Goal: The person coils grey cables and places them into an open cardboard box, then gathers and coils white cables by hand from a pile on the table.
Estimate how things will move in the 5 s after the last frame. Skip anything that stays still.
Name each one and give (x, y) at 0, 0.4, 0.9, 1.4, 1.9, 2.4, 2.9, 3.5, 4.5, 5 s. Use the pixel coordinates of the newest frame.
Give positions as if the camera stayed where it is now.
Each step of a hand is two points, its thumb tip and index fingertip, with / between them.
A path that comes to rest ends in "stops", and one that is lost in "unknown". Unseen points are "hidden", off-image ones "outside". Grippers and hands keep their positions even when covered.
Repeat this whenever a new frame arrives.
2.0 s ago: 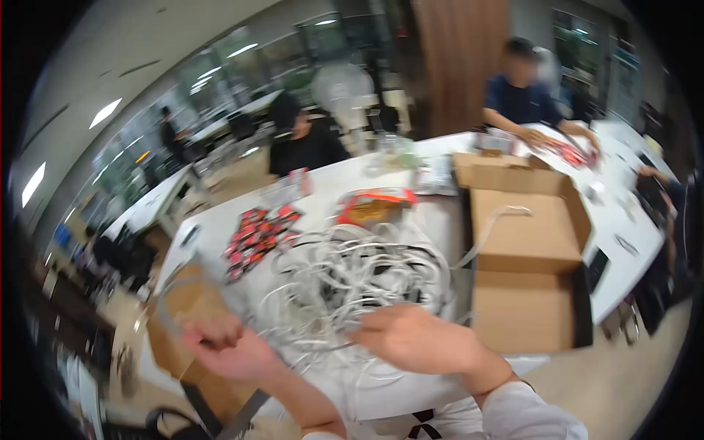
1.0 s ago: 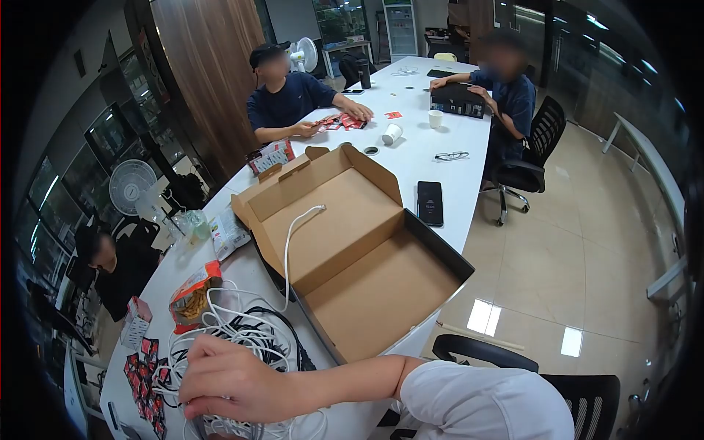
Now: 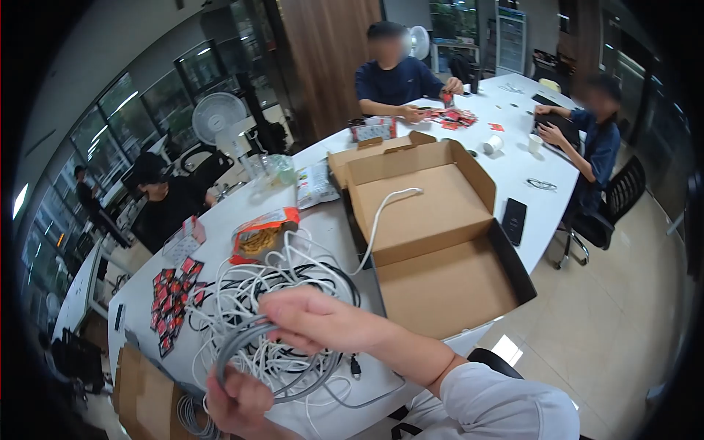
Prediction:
grey network cable: (275, 359) (262, 364) (174, 345) (158, 354) (177, 338) (218, 330) (237, 327) (234, 330) (169, 344) (191, 341)
left hand: (201, 373)/(228, 391) (199, 386)/(236, 399) (142, 389)/(153, 388) (133, 378)/(148, 378) (138, 374)/(158, 383) (176, 370)/(206, 384) (185, 346)/(214, 369) (188, 349)/(205, 366) (149, 367)/(161, 367) (187, 352)/(202, 340)
right hand: (269, 307)/(277, 338) (264, 314)/(292, 338) (278, 373)/(256, 329) (272, 369)/(265, 364) (279, 336)/(271, 324) (249, 322)/(238, 285) (272, 270)/(276, 303) (260, 284)/(257, 291) (249, 367)/(235, 370) (255, 380)/(241, 375)

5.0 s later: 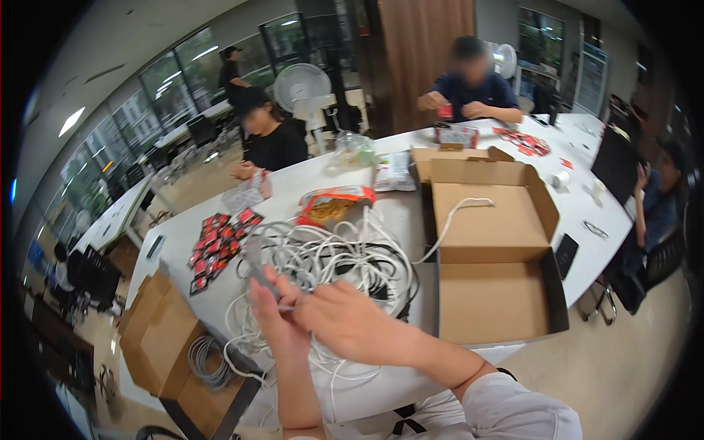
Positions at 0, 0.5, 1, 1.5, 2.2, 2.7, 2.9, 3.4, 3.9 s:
grey network cable: (264, 275) (312, 276) (328, 277) (330, 260) (254, 260) (249, 260) (244, 260) (287, 264) (269, 273)
left hand: (255, 285)/(273, 277) (239, 290)/(264, 305) (255, 275)/(285, 297) (262, 279)/(305, 265) (195, 290)/(225, 308) (201, 286)/(224, 306) (203, 283)/(224, 299) (221, 300)/(256, 323) (210, 297)/(233, 321)
right hand: (319, 328)/(309, 319) (341, 270)/(354, 225) (371, 235)/(359, 251) (382, 218)/(381, 251) (317, 282)/(311, 290) (328, 266)/(321, 262) (309, 288)/(307, 285) (321, 271)/(324, 240) (341, 277)/(334, 265)

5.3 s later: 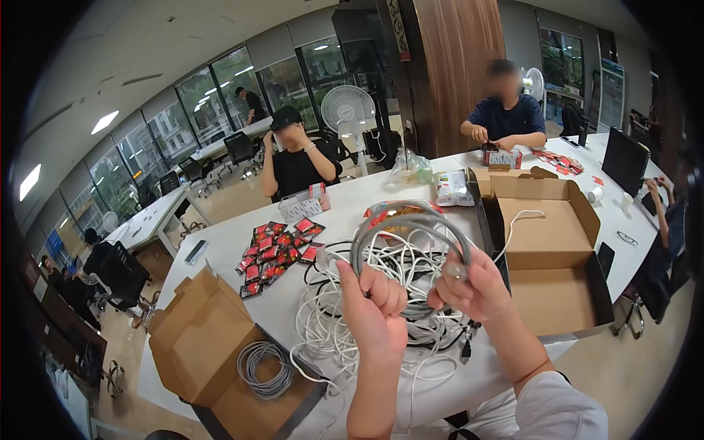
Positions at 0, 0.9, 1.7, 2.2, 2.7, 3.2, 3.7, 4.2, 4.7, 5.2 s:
grey network cable: (410, 253) (432, 286) (509, 283) (499, 284) (506, 274) (515, 280) (527, 294) (526, 307) (512, 305) (502, 308)
left hand: (336, 264)/(367, 291) (368, 282)/(391, 318) (445, 261)/(452, 297) (423, 259)/(453, 281) (430, 260)/(465, 287) (443, 272)/(472, 281) (475, 285)/(495, 294) (497, 287)/(506, 300) (489, 294)/(480, 314) (485, 291)/(476, 303)
right hand: (479, 265)/(455, 267) (527, 246)/(483, 257) (485, 252)/(468, 251) (480, 278)/(469, 268) (481, 279)/(493, 257) (487, 294)/(507, 237) (498, 287)/(525, 253) (503, 273)/(529, 257) (492, 293)/(497, 252) (493, 287)/(478, 268)

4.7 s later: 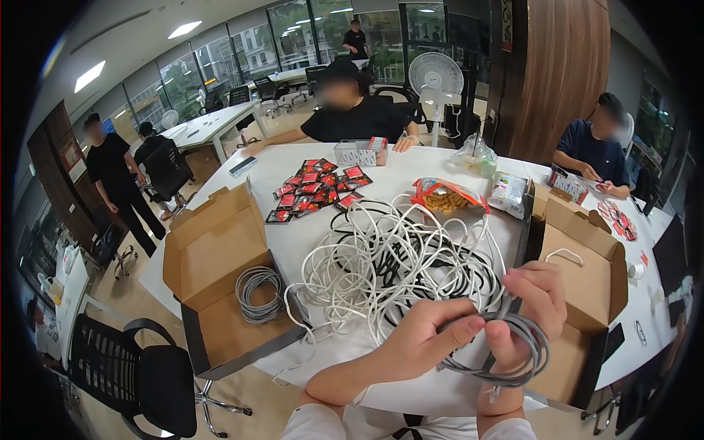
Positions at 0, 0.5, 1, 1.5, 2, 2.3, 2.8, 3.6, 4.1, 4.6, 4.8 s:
grey network cable: (495, 348) (484, 344) (480, 353) (476, 361) (474, 361) (471, 358) (455, 360) (409, 389) (389, 399) (371, 370) (374, 365)
left hand: (480, 323)/(465, 337) (477, 319)/(466, 324) (474, 329)/(466, 329) (465, 335)/(459, 330) (462, 328)/(464, 313) (460, 317)/(463, 308) (444, 310)/(439, 280) (323, 349)/(320, 337) (366, 411)/(384, 391) (391, 426)/(371, 399) (403, 409)/(375, 387)
right hand: (480, 325)/(509, 285) (484, 320)/(484, 290) (482, 332)/(497, 288) (475, 340)/(479, 316) (471, 335)/(469, 317) (469, 324)/(468, 305) (470, 309)/(465, 302) (411, 347)/(401, 339) (374, 368)/(367, 355) (358, 346)/(356, 322) (363, 335)/(361, 320)

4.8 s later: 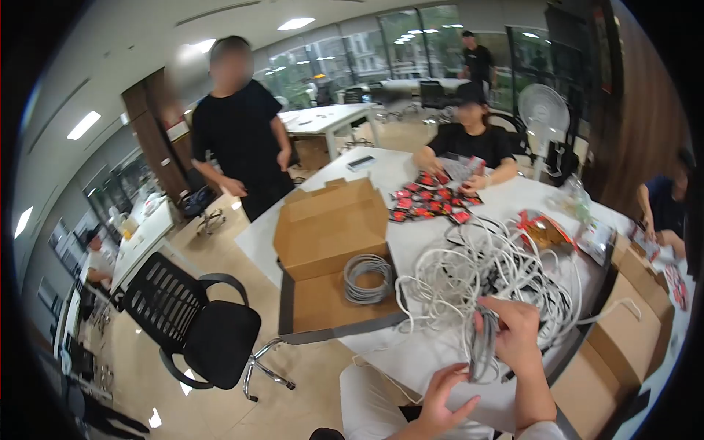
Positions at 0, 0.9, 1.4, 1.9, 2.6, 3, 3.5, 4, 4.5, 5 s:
grey network cable: (482, 343) (423, 348) (440, 345) (445, 343) (349, 324) (330, 318) (315, 309) (301, 295) (308, 292) (324, 295)
left hand: (477, 398)/(465, 371) (410, 372)/(403, 365) (421, 366)/(418, 361) (449, 355)/(448, 353) (350, 350)/(354, 349) (333, 347)/(339, 347) (317, 336)/(322, 336) (304, 318)/(309, 319) (302, 293)/(302, 298) (342, 297)/(327, 277)
right hand: (480, 318)/(485, 303) (455, 362)/(451, 342) (474, 355)/(481, 315) (488, 339)/(498, 316) unknown

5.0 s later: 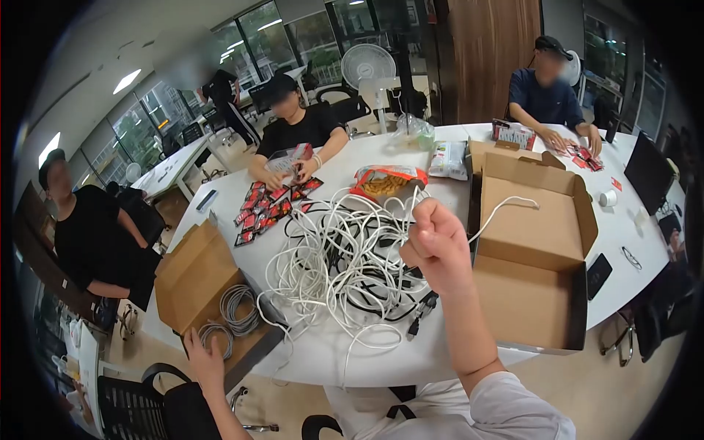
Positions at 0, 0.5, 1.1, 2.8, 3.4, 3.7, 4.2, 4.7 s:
left hand: (213, 340)/(193, 329) (264, 343)/(245, 321) (318, 360)/(310, 345) (351, 371)/(341, 350) (199, 293)/(193, 278) (330, 315)/(314, 289) (390, 303)/(379, 262) (407, 288)/(405, 245)
right hand: (423, 236)/(426, 230) (404, 250)/(411, 245) (411, 259)/(410, 255) (600, 407)/(588, 411) (617, 387)/(619, 378) (616, 374)/(620, 362) (612, 358)/(605, 355) (583, 357)/(585, 359)

